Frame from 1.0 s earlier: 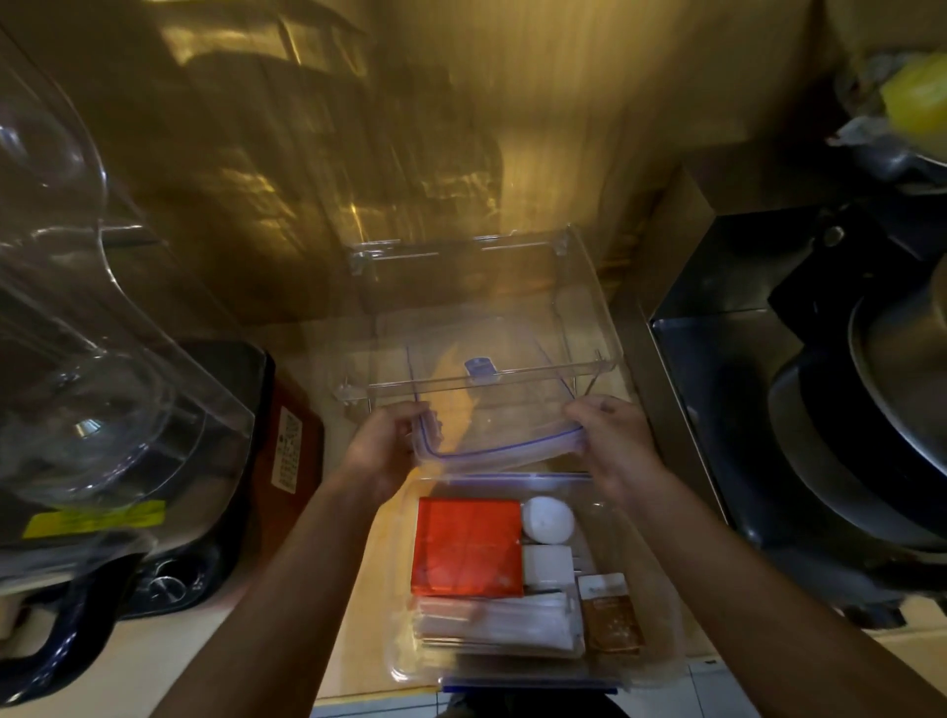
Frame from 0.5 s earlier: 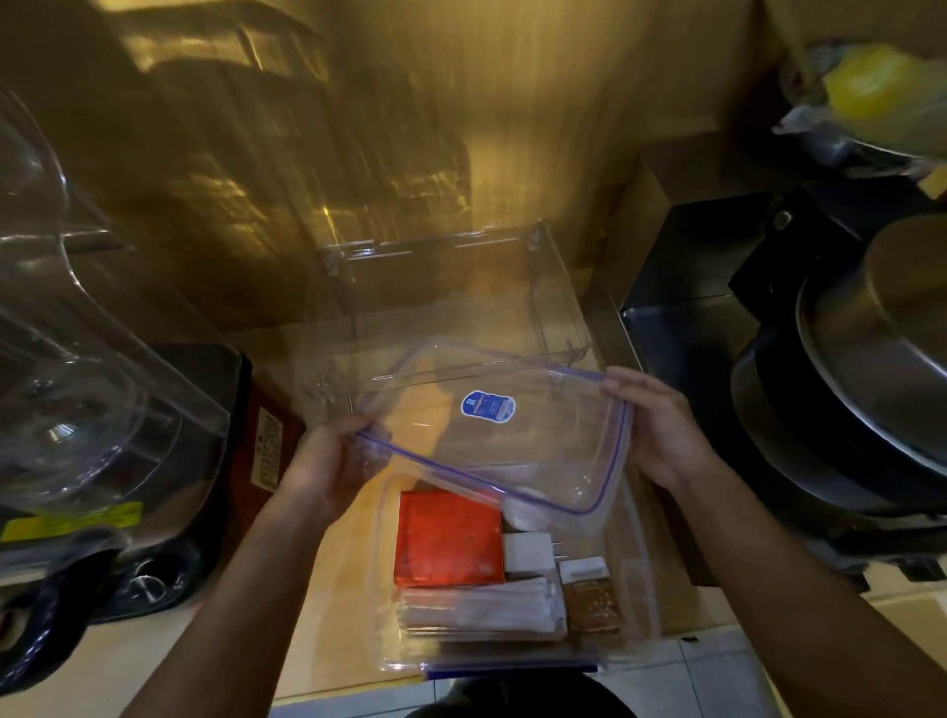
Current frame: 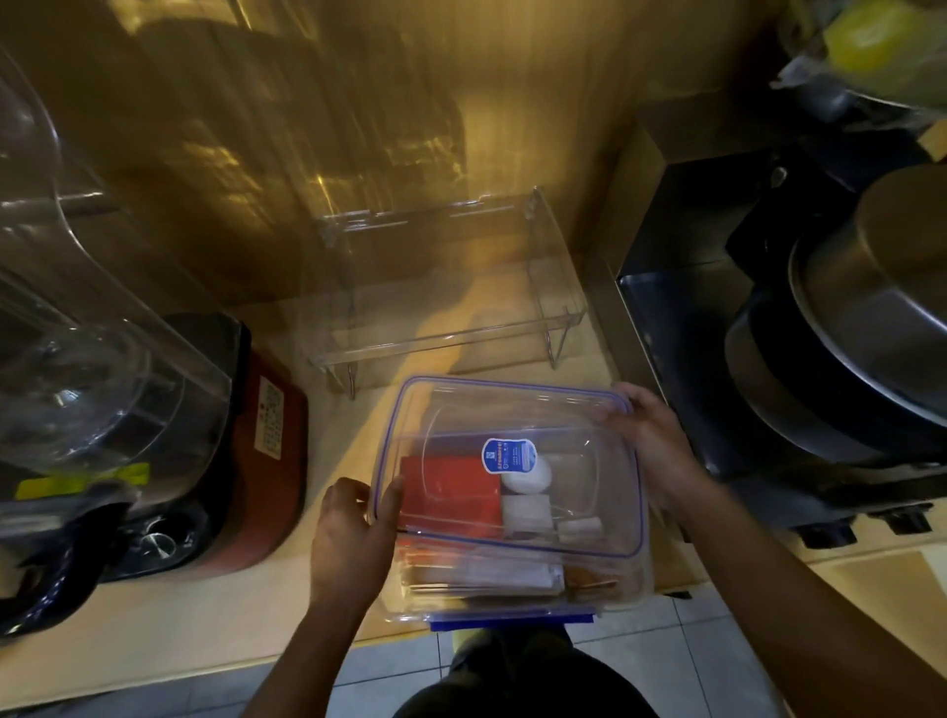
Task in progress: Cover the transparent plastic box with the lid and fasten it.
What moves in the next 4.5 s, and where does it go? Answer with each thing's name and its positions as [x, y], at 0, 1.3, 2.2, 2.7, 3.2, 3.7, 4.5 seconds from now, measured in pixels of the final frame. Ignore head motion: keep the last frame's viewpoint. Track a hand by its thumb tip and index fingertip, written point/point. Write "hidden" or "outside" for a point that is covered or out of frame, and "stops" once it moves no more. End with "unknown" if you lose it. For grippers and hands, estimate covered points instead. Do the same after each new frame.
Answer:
clear plastic lid with blue rim and sticker: [512, 463] [480, 442] [489, 479] [487, 487] stops
left hand: [394, 476]/[370, 491] [371, 458]/[377, 442] [420, 500]/[385, 446] [477, 462]/[440, 401] [473, 463]/[435, 403] [470, 462]/[434, 402] [472, 621]/[505, 524]
right hand: [592, 420]/[599, 392] [552, 401]/[560, 392] [559, 441]/[584, 386] [518, 432]/[535, 372] [510, 397]/[535, 397] [495, 407]/[496, 395] [470, 412]/[478, 383]

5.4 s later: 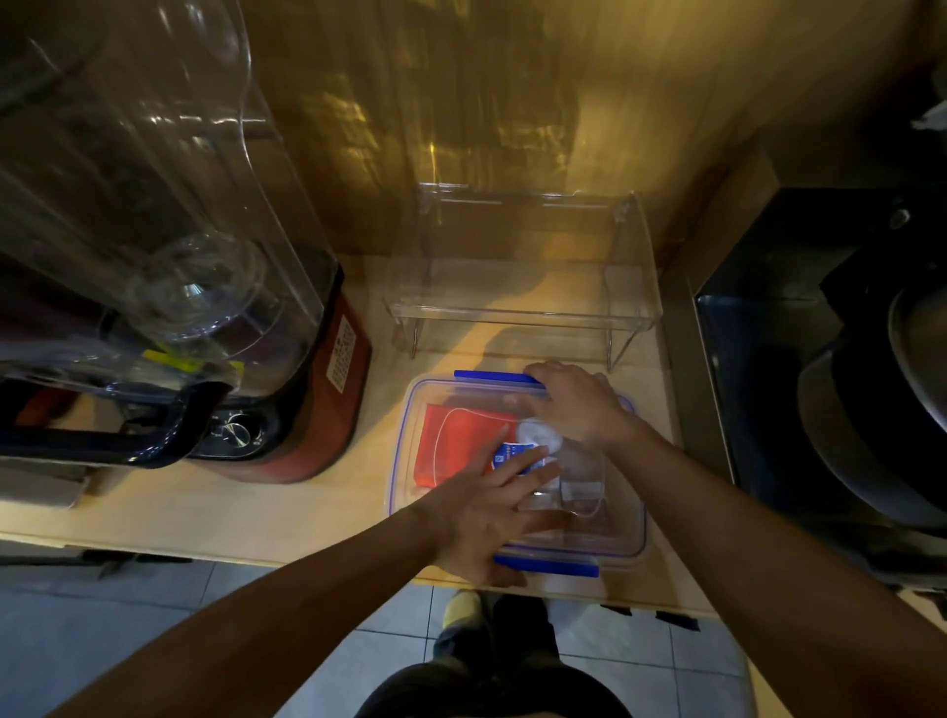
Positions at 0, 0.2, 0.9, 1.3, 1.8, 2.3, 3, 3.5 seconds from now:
clear plastic lid with blue rim and sticker: [516, 466] [519, 467] [519, 463] [522, 463] [517, 465] [528, 358] [531, 167] [527, 198]
transparent plastic box with blue clips and contents: [516, 480] [516, 480] [516, 480] [516, 480] [516, 480] [525, 384] [527, 203] [524, 226]
left hand: [525, 570]/[570, 500] [528, 565]/[570, 504] [538, 554]/[569, 517] [479, 445]/[472, 397] [413, 448]/[394, 438] [360, 354]/[370, 320] [423, 184]/[386, 150] [432, 204]/[407, 180]
right hand: [506, 392]/[520, 374] [502, 389]/[512, 370] [505, 389]/[511, 371] [575, 408]/[587, 374] [615, 451]/[617, 442] [694, 350]/[694, 331] [646, 156]/[668, 147] [626, 196]/[627, 211]

